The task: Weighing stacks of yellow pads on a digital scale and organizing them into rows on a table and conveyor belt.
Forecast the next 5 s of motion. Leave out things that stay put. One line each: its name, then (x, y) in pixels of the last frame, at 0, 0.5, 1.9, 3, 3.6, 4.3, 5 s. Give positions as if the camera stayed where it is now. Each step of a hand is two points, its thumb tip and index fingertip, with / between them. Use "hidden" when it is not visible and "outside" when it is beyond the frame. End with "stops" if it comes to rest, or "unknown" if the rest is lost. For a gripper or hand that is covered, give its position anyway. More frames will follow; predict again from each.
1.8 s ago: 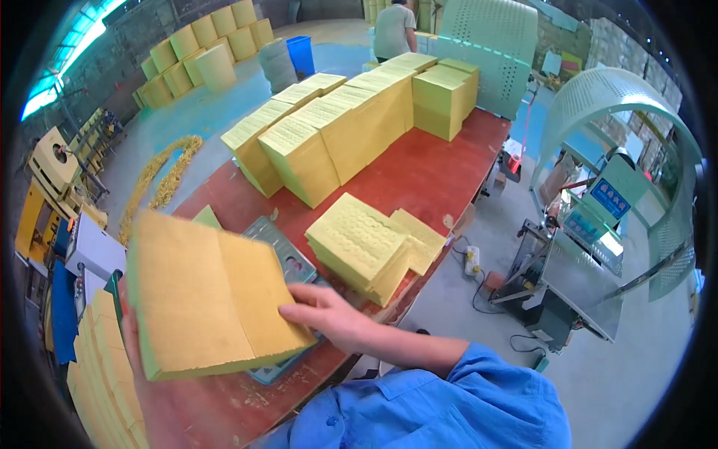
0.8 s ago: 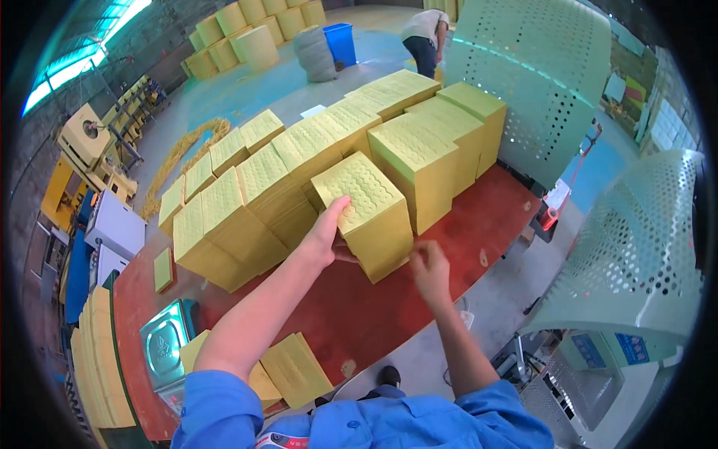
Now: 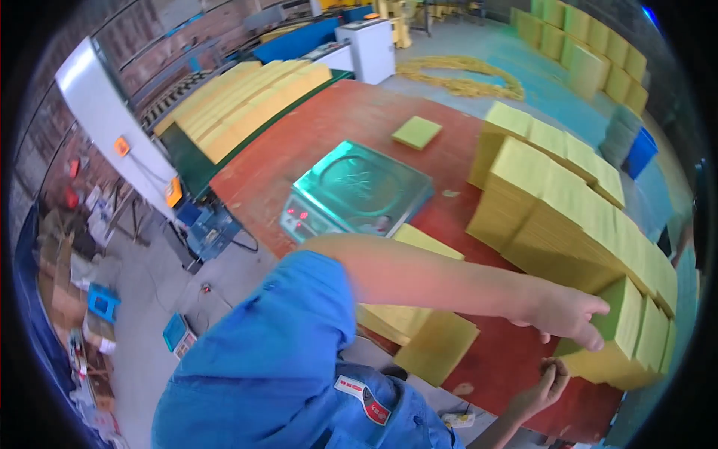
left hand: (593, 348)/(594, 315) (258, 178)/(273, 176) (177, 207)/(176, 198) (176, 208)/(173, 196) (178, 207)/(179, 196) (177, 203)/(180, 196) (169, 206)/(172, 195)
right hand: (551, 369)/(552, 361) (277, 232)/(281, 228) (175, 209)/(172, 195) (187, 242)/(187, 232) (197, 291)/(198, 283) (210, 316)/(212, 307) (226, 272)/(229, 265)

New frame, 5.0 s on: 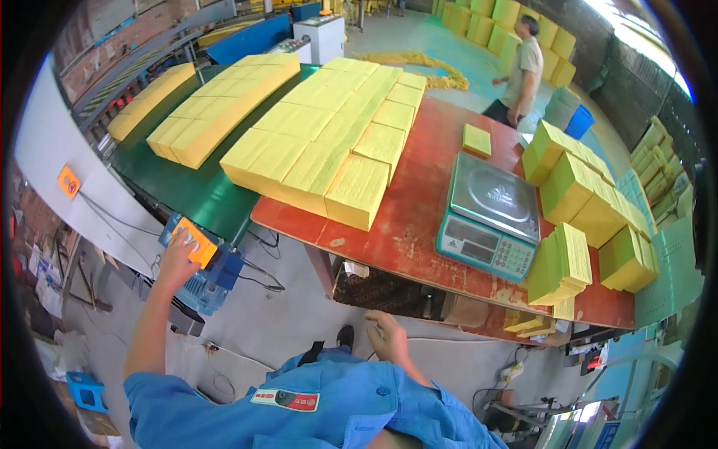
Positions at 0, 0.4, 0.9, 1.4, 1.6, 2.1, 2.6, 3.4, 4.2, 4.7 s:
stack of yellow pads: (357, 193) (364, 191) (363, 255) (508, 185) (511, 178) (500, 182) (512, 180) stops
stack of yellow pads: (379, 146) (379, 146) (379, 146) (379, 146) (379, 146) (383, 151) (409, 177) (375, 258) (472, 178) (520, 154)
left hand: (194, 263)/(194, 244) (364, 190)/(360, 162) (376, 269)/(369, 228) (464, 179)/(486, 174) (487, 173)/(504, 167) (409, 152)/(385, 128) (420, 198)/(414, 166) (352, 271)/(363, 264) (454, 194)/(453, 180) (518, 130)/(515, 140)
right hand: (370, 328)/(369, 317) (364, 302)/(363, 294) (378, 293)/(360, 278) (508, 222)/(527, 185) (516, 192)/(522, 164) (506, 208)/(510, 179) (441, 192)/(445, 161) (397, 254)/(401, 241) (512, 192)/(491, 191) (540, 168)/(527, 171)

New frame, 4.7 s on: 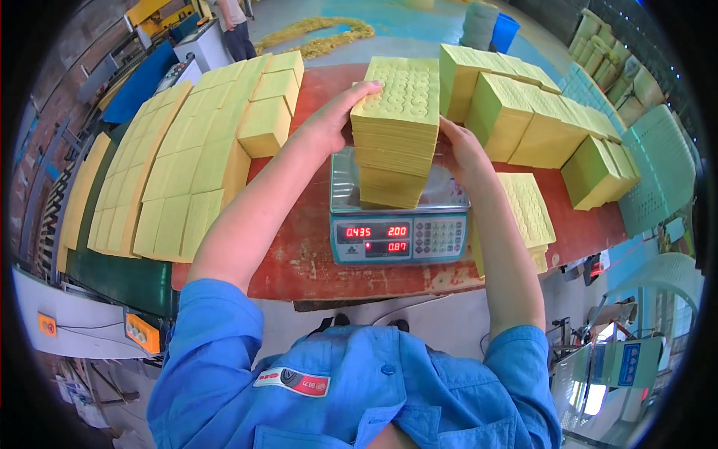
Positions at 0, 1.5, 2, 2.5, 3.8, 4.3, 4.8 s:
thin bunch of yellow sheets: (540, 263) (540, 263) (540, 263) (540, 263) (540, 263) (522, 243) (528, 254)
left hand: (379, 82)/(390, 93) (306, 146)/(311, 146) (284, 253)/(284, 244) (294, 238)/(296, 228) (497, 301)/(497, 300) (514, 291)/(523, 270) (513, 285)/(522, 275)
right hand: (439, 115)/(423, 124) (466, 174)/(452, 163) (466, 268)/(453, 256) (461, 270)/(450, 258) (536, 276)/(527, 275) (527, 272)/(521, 277) (535, 272)/(526, 271)

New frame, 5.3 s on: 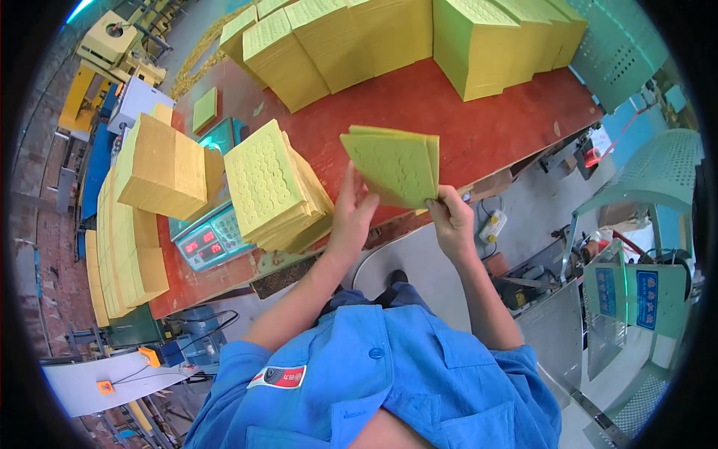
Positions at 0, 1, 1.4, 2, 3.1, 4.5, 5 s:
thin bunch of yellow sheets: (395, 166) (278, 184) (125, 148) (145, 142) (420, 151) (425, 148) (425, 148)
uneven stack of yellow sheets: (267, 182) (267, 182) (267, 182) (267, 182) (270, 178) (288, 207) (285, 211)
left hand: (378, 196)/(358, 162) (239, 220)/(246, 228) (112, 164)/(119, 174) (134, 152)/(137, 161) (228, 174)/(246, 169) (254, 206)/(274, 206) (249, 208)/(272, 206)
right hand: (429, 204)/(428, 193) (333, 192)/(324, 178) (129, 131)/(136, 126) (145, 132)/(153, 124) (442, 139)/(443, 120) (360, 239)/(360, 216) (332, 246)/(329, 222)

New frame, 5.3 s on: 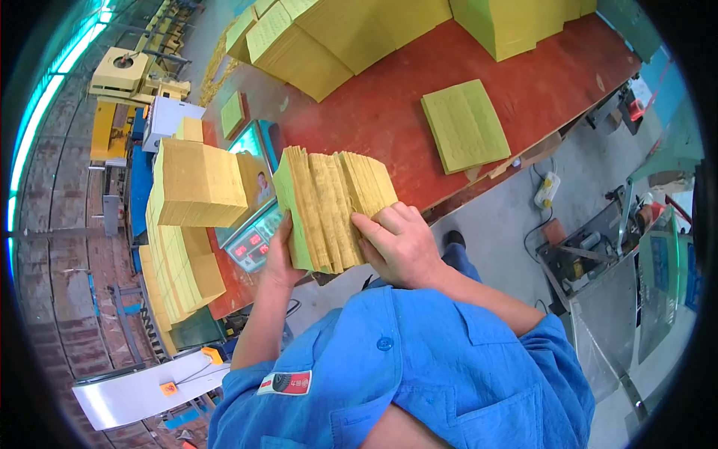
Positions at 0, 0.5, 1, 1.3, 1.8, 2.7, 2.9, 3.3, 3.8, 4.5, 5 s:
uneven stack of yellow sheets: (317, 211) (315, 211) (291, 232) (275, 205) (320, 87) (349, 81) (344, 88) (341, 92) (337, 93) (321, 92) (331, 99)
left hand: (288, 212)/(311, 204) (286, 214)/(311, 204) (282, 237)/(297, 217) (244, 223)/(261, 200) (322, 120)/(278, 94) (342, 113)/(300, 98) (346, 117)/(296, 96) (342, 118)/(301, 90) (343, 118)/(315, 91) (340, 119)/(304, 87) (344, 121)/(311, 98)
right hand: (368, 242)/(360, 220) (365, 239)/(351, 218) (318, 245)/(318, 210) (291, 201)/(297, 183) (340, 110)/(331, 71) (377, 110)/(362, 89) (353, 116)/(356, 81) (350, 119)/(357, 72) (347, 94)/(341, 51) (349, 67)/(342, 64) (361, 60)/(346, 68)

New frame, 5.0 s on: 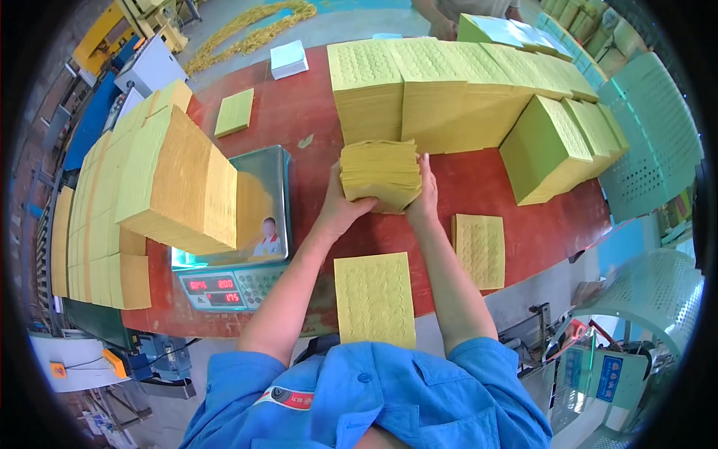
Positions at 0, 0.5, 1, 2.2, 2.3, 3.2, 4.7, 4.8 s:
uneven stack of yellow sheets: (380, 174) (383, 169) (396, 194) (432, 253) (436, 251) (447, 246) stops
short stack of yellow sheets: (375, 299) (375, 299) (375, 299) (353, 271) (353, 271) (350, 284) stops
thin embossed yellow pad: hidden hidden hidden hidden hidden hidden (303, 284) (283, 284)
left hand: (377, 199)/(353, 156) (381, 166)/(373, 150) (405, 349)/(427, 313) (359, 313)/(358, 273) (361, 314)/(358, 272) (354, 313)/(347, 295) (243, 269)/(252, 274) (218, 269)/(237, 267)
right hand: (428, 154)/(402, 148) (416, 169)/(419, 146) (409, 193)/(422, 173) (450, 255)/(456, 228) (454, 252)/(460, 225) (476, 309)/(490, 290) (361, 271)/(365, 218) (331, 269)/(327, 238)

